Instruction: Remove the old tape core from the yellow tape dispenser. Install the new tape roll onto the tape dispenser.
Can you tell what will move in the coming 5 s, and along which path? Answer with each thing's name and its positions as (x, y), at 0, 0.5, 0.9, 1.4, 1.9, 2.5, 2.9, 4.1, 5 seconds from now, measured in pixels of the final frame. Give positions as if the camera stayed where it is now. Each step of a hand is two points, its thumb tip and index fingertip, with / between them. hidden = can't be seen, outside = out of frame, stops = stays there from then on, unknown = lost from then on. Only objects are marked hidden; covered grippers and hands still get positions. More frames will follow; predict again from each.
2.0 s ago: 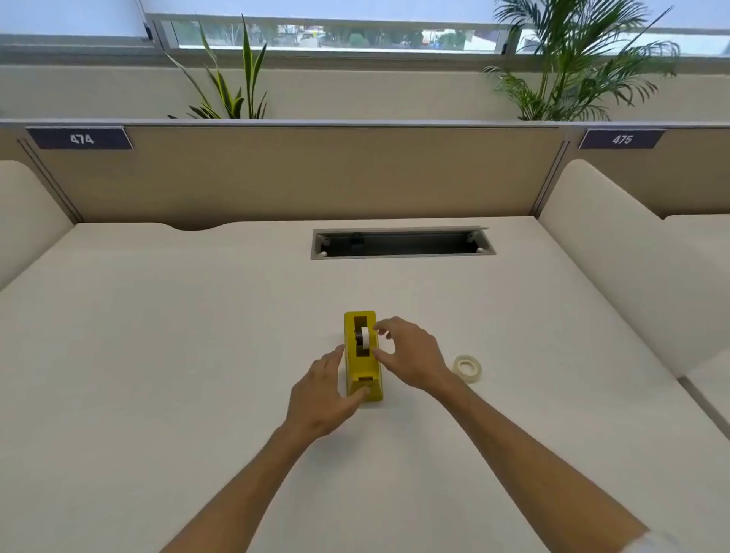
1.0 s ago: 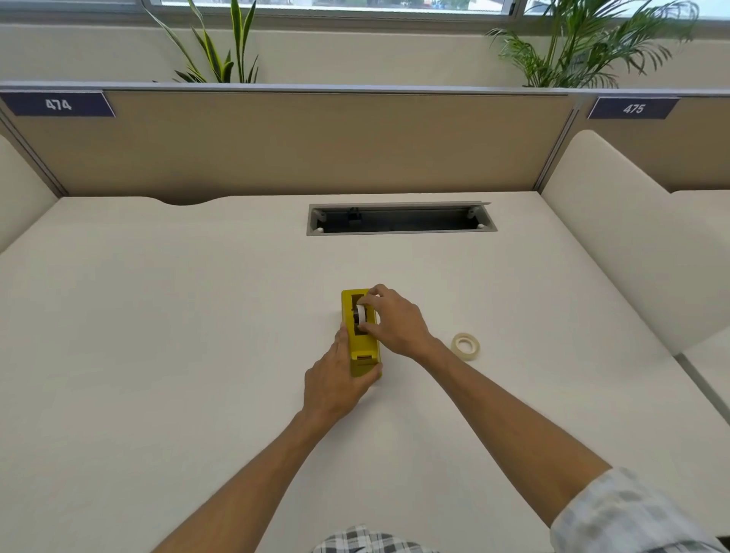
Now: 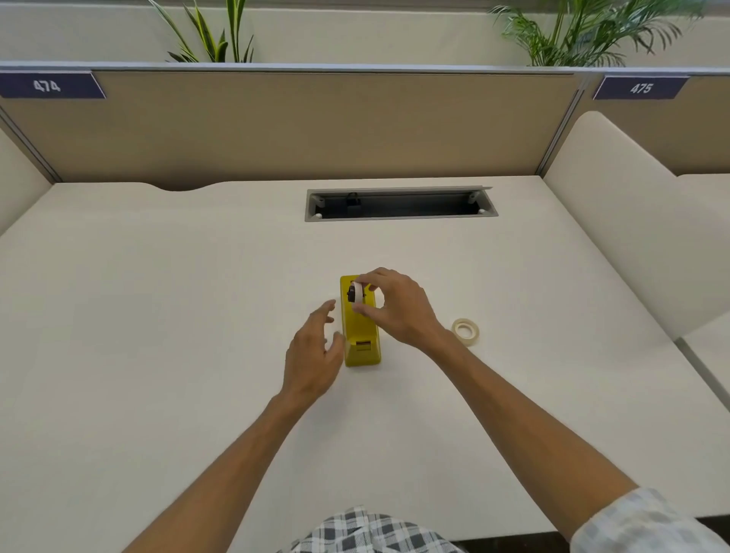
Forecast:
empty white tape core: (358, 293) (360, 299) (370, 304) (403, 314) (416, 324) hidden hidden (417, 325) (417, 325)
black dispenser spindle: (351, 293) (352, 297) (359, 305) (345, 295) (350, 296) (366, 308) (362, 308) (365, 319) (374, 323)
cream tape roll: (464, 331) (464, 331) (464, 331) (464, 331) (464, 331) (464, 331) (464, 331) (463, 330) (393, 324)
left hand: (337, 330)/(331, 300) (347, 303)/(350, 288) (348, 306)/(352, 293) (334, 294)/(339, 281) (339, 294)/(344, 281) (359, 315)/(363, 295) (354, 312)/(356, 292) (358, 327)/(365, 308) (362, 324)/(370, 307)
right hand: (353, 304)/(355, 280) (354, 311)/(357, 284) (361, 320)/(367, 289) (392, 324)/(396, 302) (408, 334)/(422, 297) (384, 295)/(371, 313) (370, 310)/(366, 300) (454, 338)/(467, 320) (390, 339)/(391, 302)

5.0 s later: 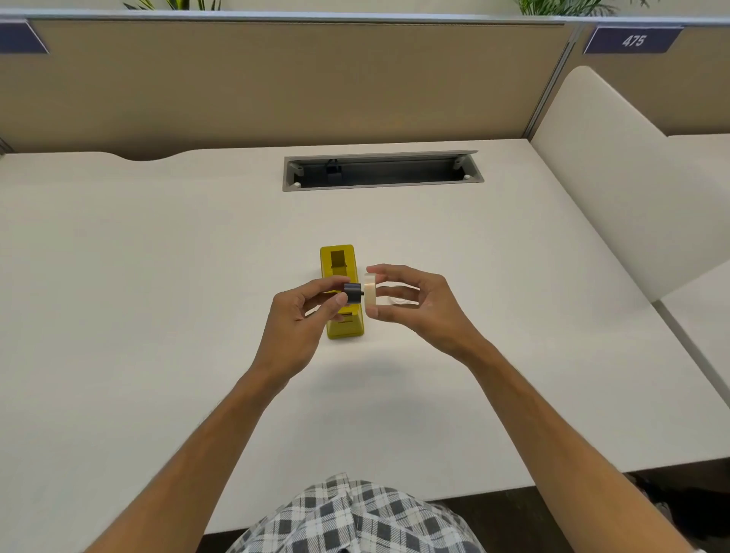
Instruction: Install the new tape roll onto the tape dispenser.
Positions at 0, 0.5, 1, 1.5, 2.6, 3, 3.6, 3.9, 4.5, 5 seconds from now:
black dispenser spindle: (352, 293) (352, 292) (352, 289) (353, 286) (347, 280) (340, 268) (334, 261) (335, 264) (335, 264) (336, 270)
cream tape roll: (370, 293) (360, 292) (354, 284) (361, 290) (352, 280) (344, 265) (337, 257) (339, 261) stops
left hand: (340, 295)/(348, 277) (347, 297)/(354, 277) (344, 297)/(350, 278) (356, 313)/(348, 268) (355, 311)/(339, 264) (341, 341)/(312, 301) (331, 343)/(306, 306) stops
right hand: (369, 309)/(370, 271) (359, 311)/(363, 270) (351, 283)/(367, 277) (349, 287)/(365, 292) (347, 280)/(354, 289) (338, 266)/(347, 281) (333, 261)/(347, 277) (333, 263)/(348, 279) (334, 264)/(350, 270) (332, 273)/(338, 262)

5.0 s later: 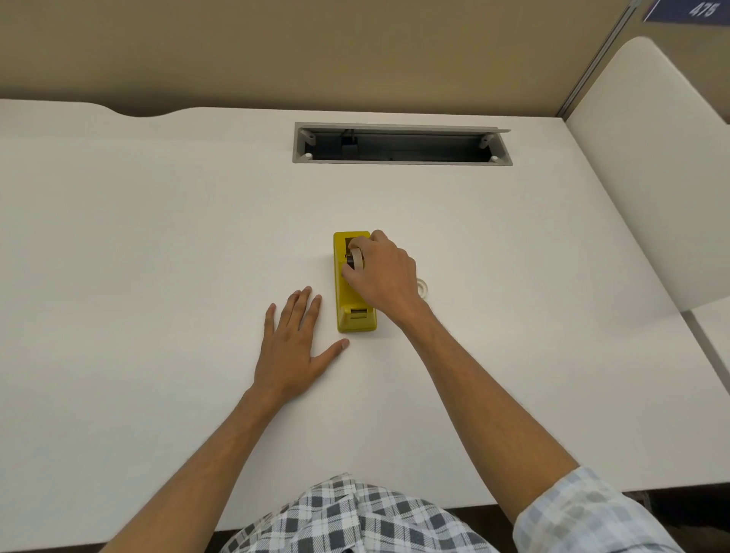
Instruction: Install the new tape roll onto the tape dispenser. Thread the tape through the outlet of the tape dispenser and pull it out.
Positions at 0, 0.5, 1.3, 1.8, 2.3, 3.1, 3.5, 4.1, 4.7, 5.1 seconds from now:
left hand: (341, 337)/(316, 295) (322, 325)/(317, 292) (359, 267)/(354, 243) (359, 265)/(353, 244) (360, 267)/(355, 247) (358, 266)/(353, 241) (358, 271)/(359, 249) stops
right hand: (347, 263)/(353, 251) (358, 258)/(360, 251) (368, 271)/(363, 264) (365, 272)/(363, 263) (366, 272)/(362, 260) (365, 271)/(361, 258) (363, 271)/(358, 248) (364, 272)/(359, 260) (364, 269)/(360, 259) (370, 271)/(366, 265)

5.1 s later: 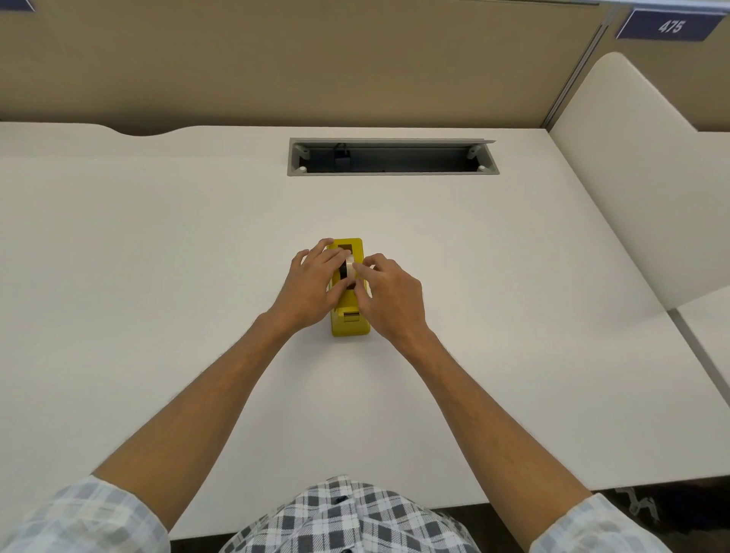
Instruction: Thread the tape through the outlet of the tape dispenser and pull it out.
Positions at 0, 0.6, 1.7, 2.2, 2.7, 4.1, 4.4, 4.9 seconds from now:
left hand: (349, 275)/(347, 254) (347, 276)/(348, 255) (341, 279)/(347, 250) (340, 280)/(350, 249) (340, 281)/(348, 251) (358, 288)/(346, 249) (353, 275)/(348, 249) (368, 300)/(346, 248)
right hand: (362, 275)/(358, 270) (356, 270)/(354, 262) (358, 276)/(361, 281) (359, 281)/(361, 289) (362, 300)/(363, 307) (361, 317)/(361, 321) (361, 317)/(361, 321) (363, 319)/(361, 315)

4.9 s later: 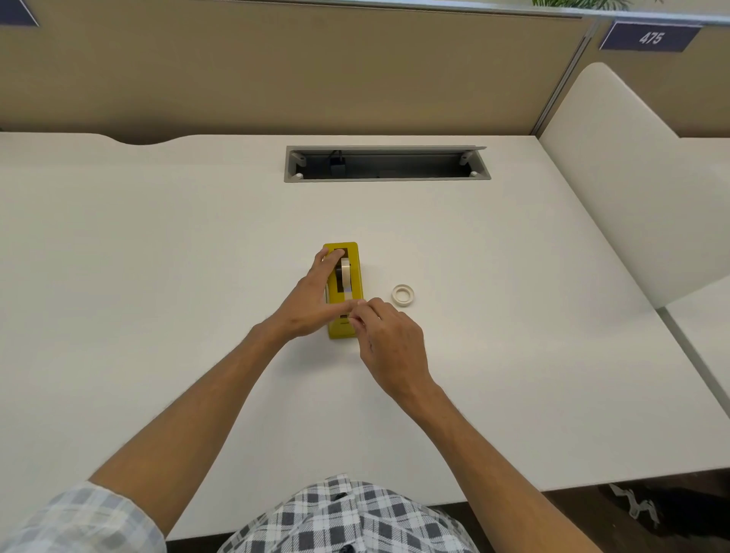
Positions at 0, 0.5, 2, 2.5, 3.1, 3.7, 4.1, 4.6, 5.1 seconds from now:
left hand: (363, 301)/(342, 251) (350, 283)/(344, 252) (347, 278)/(348, 263) (351, 279)/(336, 240) (350, 282)/(336, 240) (350, 269)/(334, 241) (350, 275)/(334, 241) (350, 278)/(333, 241) (351, 281)/(334, 244)
right hand: (358, 319)/(357, 315) (358, 318)/(358, 319) (356, 239)/(355, 239) (352, 243)/(353, 241) (349, 245)/(351, 244) (349, 245)/(351, 242) (348, 247)/(350, 244) (346, 250)/(351, 251) (348, 253)/(351, 257)

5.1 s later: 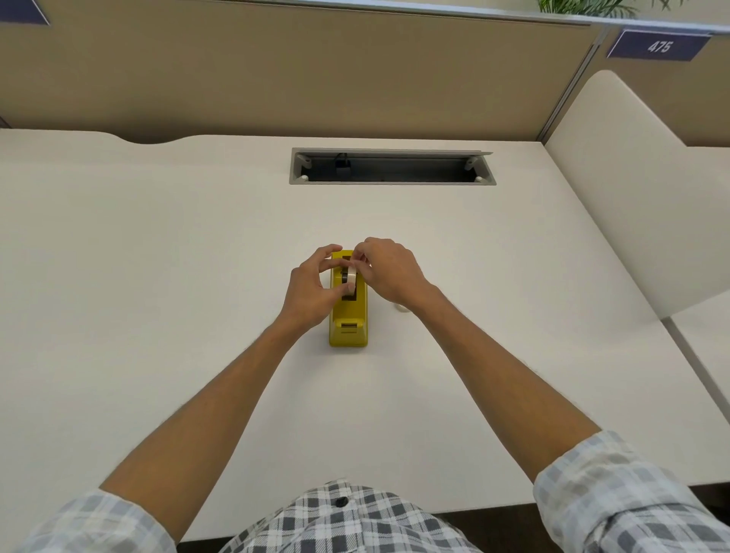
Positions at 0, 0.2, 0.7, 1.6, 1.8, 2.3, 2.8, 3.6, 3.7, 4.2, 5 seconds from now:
left hand: (355, 285)/(339, 247) (355, 286)/(345, 251) (351, 281)/(351, 257) (355, 285)/(356, 261) (355, 285)/(355, 261) (351, 268)/(355, 259) (348, 268)/(354, 261) (340, 279)/(342, 251) (337, 288)/(341, 254) (336, 291)/(340, 257) (352, 293)/(350, 261)
right hand: (353, 256)/(355, 261) (355, 259)/(355, 264) (354, 265)/(355, 268) (355, 277)/(350, 276) (361, 269)/(354, 269) (352, 269)/(353, 269) (356, 269)/(353, 268) (348, 295)/(350, 263) (349, 293)/(350, 263) (351, 283)/(350, 258) (352, 285)/(350, 263)

